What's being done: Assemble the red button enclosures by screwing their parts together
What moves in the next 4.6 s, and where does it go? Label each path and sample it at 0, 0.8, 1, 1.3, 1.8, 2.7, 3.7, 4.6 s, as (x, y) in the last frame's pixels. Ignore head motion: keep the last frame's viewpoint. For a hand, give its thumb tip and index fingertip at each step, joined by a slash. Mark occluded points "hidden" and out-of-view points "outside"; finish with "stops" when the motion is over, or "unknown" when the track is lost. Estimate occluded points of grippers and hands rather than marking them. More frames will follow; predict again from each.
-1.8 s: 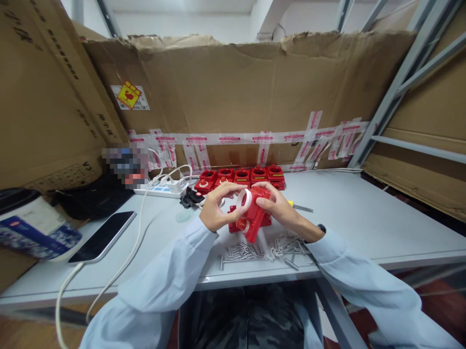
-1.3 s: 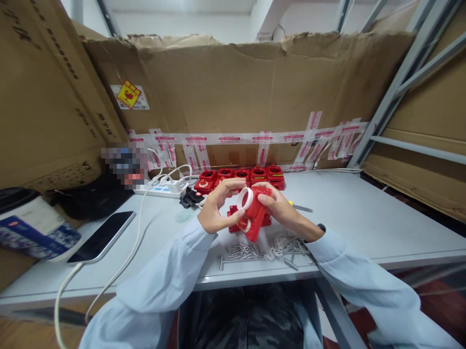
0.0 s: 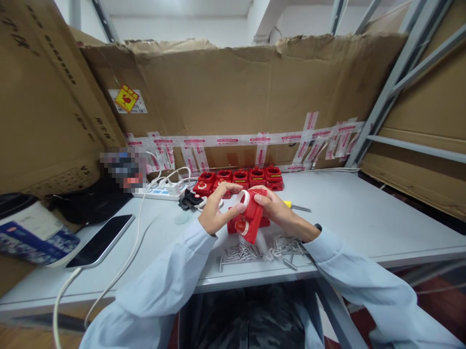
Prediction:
red enclosure cover: (250, 215) (250, 214) (250, 215) (251, 214) (251, 214) (256, 219) (269, 220) (268, 223)
white plastic ring: (243, 200) (242, 201) (243, 201) (243, 200) (242, 201) (246, 206) (253, 211) (252, 211)
left hand: (243, 206)/(243, 187) (244, 209)/(246, 183) (245, 207)/(247, 190) (242, 204)/(243, 186) (244, 209)/(245, 183) (249, 218)/(249, 196) (250, 222)/(261, 202) (254, 226)/(261, 197)
right hand: (253, 196)/(251, 192) (253, 195)/(252, 191) (253, 196)/(252, 190) (253, 195)/(253, 190) (253, 196)/(252, 190) (253, 194)/(254, 199) (258, 185)/(249, 202) (257, 189)/(248, 203)

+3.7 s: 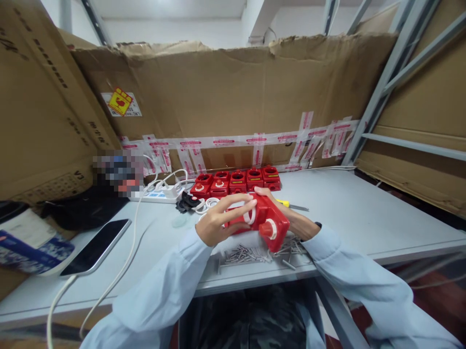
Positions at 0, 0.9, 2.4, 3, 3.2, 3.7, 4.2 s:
red enclosure cover: (267, 221) (266, 224) (251, 185) (250, 185) (250, 185) (252, 183) (256, 179)
white plastic ring: (250, 212) (249, 213) (261, 182) (259, 183) (259, 183) (262, 180) (266, 176)
black plate with red button: hidden hidden hidden (191, 198) (191, 198) (213, 196) (228, 202)
left hand: (248, 223)/(258, 203) (252, 227)/(257, 198) (186, 218)/(184, 212) (199, 199)/(197, 197) (198, 199)/(195, 198) (212, 196)/(215, 192) (233, 203)/(231, 198)
right hand: (255, 186)/(247, 203) (254, 190)/(245, 205) (253, 195)/(260, 178) (252, 196)/(260, 179) (252, 197)/(259, 178) (255, 193)/(262, 176) (258, 189)/(266, 172)

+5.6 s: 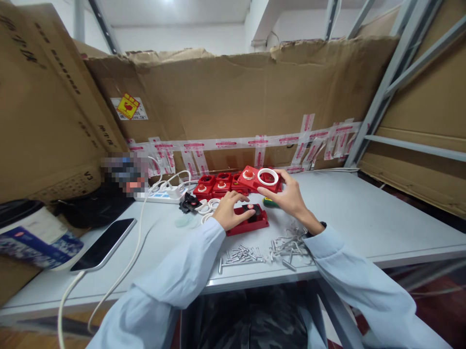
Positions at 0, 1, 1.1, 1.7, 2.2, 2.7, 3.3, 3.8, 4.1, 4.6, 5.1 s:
red enclosure cover: (258, 180) (257, 182) (257, 182) (260, 180) (259, 180) (258, 181) (244, 205) (244, 210) stops
white plastic ring: (267, 176) (266, 178) (266, 178) (269, 176) (268, 176) (267, 177) (251, 197) (251, 202) (251, 203) stops
clear round disc: hidden (180, 222) (184, 221) (234, 201) (245, 203) (245, 203) hidden hidden hidden hidden hidden
left hand: (253, 210)/(250, 203) (191, 226)/(192, 217) (193, 227)/(194, 217) (244, 208)/(244, 197) (254, 211)/(251, 202) (253, 213)/(251, 201) (248, 218)/(247, 192) (247, 222)/(246, 198) (248, 224)/(247, 199) (248, 226)/(247, 203) (251, 227)/(245, 206)
right hand: (260, 189)/(268, 173) (259, 191)/(267, 174) (259, 191)/(267, 174) (261, 188)/(269, 172) (261, 188)/(270, 172) (260, 190)/(268, 173) (250, 212)/(249, 189) (255, 217)/(251, 208) (257, 217)/(251, 208) (258, 217)/(250, 208) (262, 211)/(255, 200)

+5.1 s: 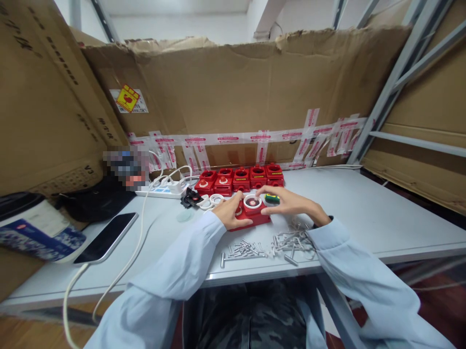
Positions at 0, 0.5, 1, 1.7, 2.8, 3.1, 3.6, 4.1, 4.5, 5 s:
yellow and green screwdriver: (276, 201) (278, 199) (268, 202) (262, 207) (272, 178) stops
small silver screw: hidden hidden hidden (259, 244) (252, 196) stops
right hand: (264, 207)/(257, 195) (277, 203)/(275, 197) (262, 189)/(270, 189) (256, 196)/(264, 196) (273, 165)/(277, 168) (272, 166)/(275, 170) (272, 166)/(276, 170) (273, 166)/(276, 170) (272, 168)/(276, 171) (274, 165)/(279, 168)

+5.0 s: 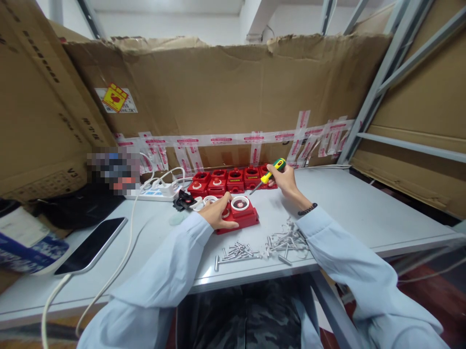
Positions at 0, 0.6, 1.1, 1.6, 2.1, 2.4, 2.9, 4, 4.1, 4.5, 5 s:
yellow and green screwdriver: (266, 178) (263, 180) (252, 178) (246, 179) (248, 180) (246, 179) (248, 182) (249, 182) (247, 182) (247, 182) (251, 180)
right hand: (267, 166)/(273, 169) (261, 168)/(270, 170) (246, 168)/(250, 154) (240, 170)/(237, 154) (242, 167)/(241, 154) (242, 170)/(236, 154) (241, 168)/(239, 156) (243, 167)/(243, 159) (244, 166)/(241, 157) (243, 167)/(241, 158) (248, 171)/(243, 155)

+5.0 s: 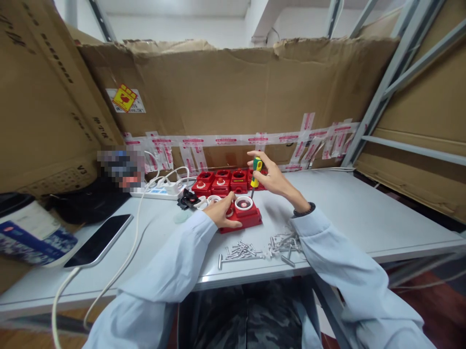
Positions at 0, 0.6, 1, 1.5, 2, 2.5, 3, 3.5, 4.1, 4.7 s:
yellow and green screwdriver: (255, 180) (254, 181) (252, 183) (254, 182) (252, 206) (250, 214) (255, 207) (265, 193) (268, 185) (265, 188)
small silver screw: hidden hidden hidden hidden hidden (252, 246) (254, 244) (255, 226) (257, 212) (257, 214)
right hand: (252, 172)/(247, 156) (248, 171)/(250, 162) (248, 179)/(245, 161) (248, 175)/(254, 162) (246, 197)/(254, 183) (242, 206)/(248, 192) (249, 198)/(256, 182) (260, 184)/(271, 168) (265, 176)/(278, 164) (260, 181)/(271, 167)

